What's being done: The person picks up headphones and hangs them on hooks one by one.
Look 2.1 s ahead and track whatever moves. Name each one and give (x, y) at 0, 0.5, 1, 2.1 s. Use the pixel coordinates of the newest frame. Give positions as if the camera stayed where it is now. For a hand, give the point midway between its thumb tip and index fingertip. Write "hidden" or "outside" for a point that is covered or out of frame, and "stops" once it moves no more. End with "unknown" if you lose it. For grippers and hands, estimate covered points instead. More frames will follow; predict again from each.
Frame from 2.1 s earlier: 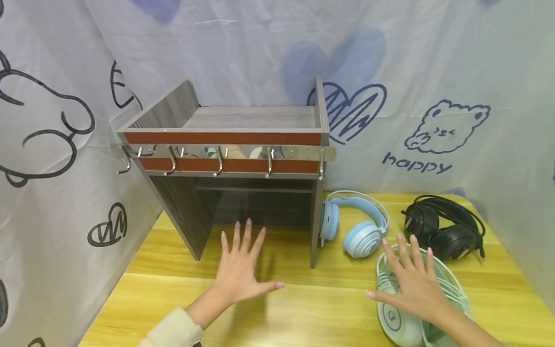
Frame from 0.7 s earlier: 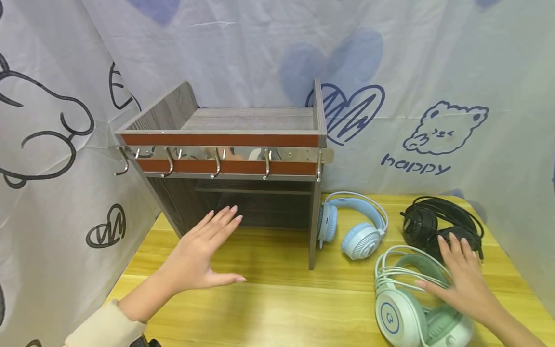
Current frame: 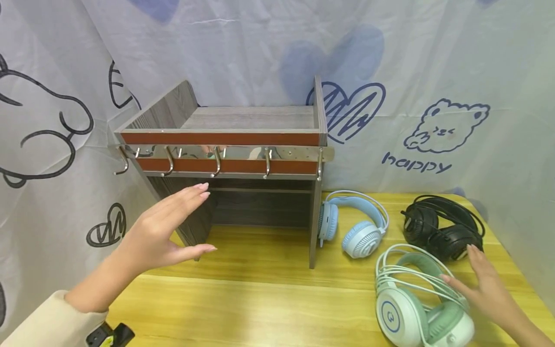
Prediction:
left hand: (213, 218) (185, 186) (153, 150) (140, 131)
right hand: (445, 254) (456, 258) (463, 264) (457, 282)

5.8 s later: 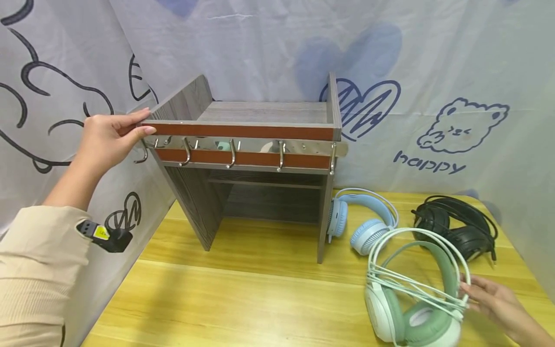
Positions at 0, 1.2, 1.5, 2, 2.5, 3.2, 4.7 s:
mint green headphones: (416, 292) (389, 285) (378, 282) (360, 278) (343, 273) (316, 265) (263, 249)
right hand: (450, 276) (423, 266) (412, 263) (393, 257) (376, 251) (350, 246) (301, 231)

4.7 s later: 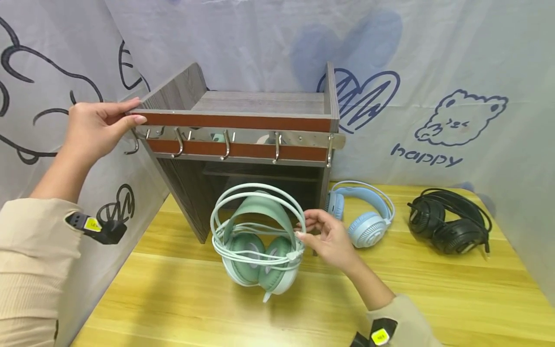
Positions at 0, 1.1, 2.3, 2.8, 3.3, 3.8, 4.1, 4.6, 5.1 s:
mint green headphones: (258, 243) (227, 233) (171, 221) (155, 214) (150, 207) (154, 204) stops
right hand: (297, 225) (267, 216) (211, 205) (195, 197) (190, 191) (194, 193) stops

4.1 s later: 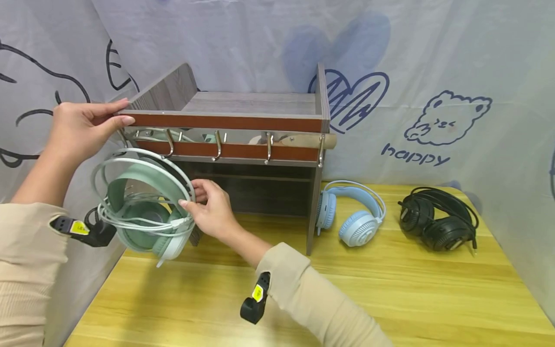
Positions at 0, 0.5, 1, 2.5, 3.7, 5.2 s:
right hand: (187, 193) (189, 192) (190, 194) (236, 196) (295, 213) (364, 214)

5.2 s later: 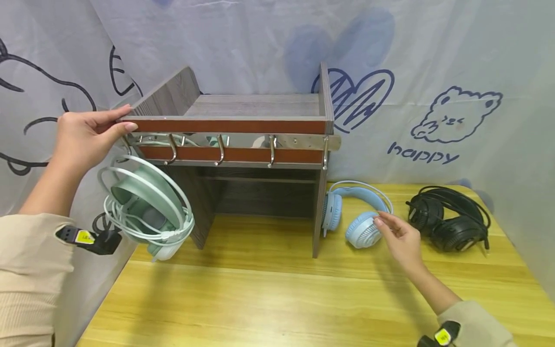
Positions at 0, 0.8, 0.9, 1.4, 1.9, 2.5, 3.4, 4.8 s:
right hand: (370, 215) (389, 218) (390, 219) (386, 219) (385, 219) (380, 217) (376, 214) (384, 211)

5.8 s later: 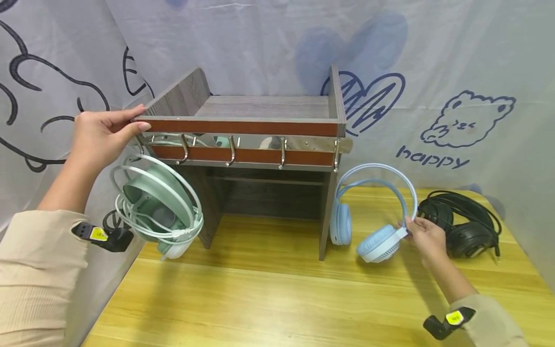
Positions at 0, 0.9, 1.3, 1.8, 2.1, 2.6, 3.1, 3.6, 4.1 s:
light blue headphones: (372, 215) (373, 225) (375, 229) (378, 232) (382, 235) (383, 241) (381, 244) (378, 250) (358, 251)
right hand: (399, 213) (401, 222) (405, 227) (410, 232) (414, 236) (416, 243) (414, 246) (414, 251) (397, 250)

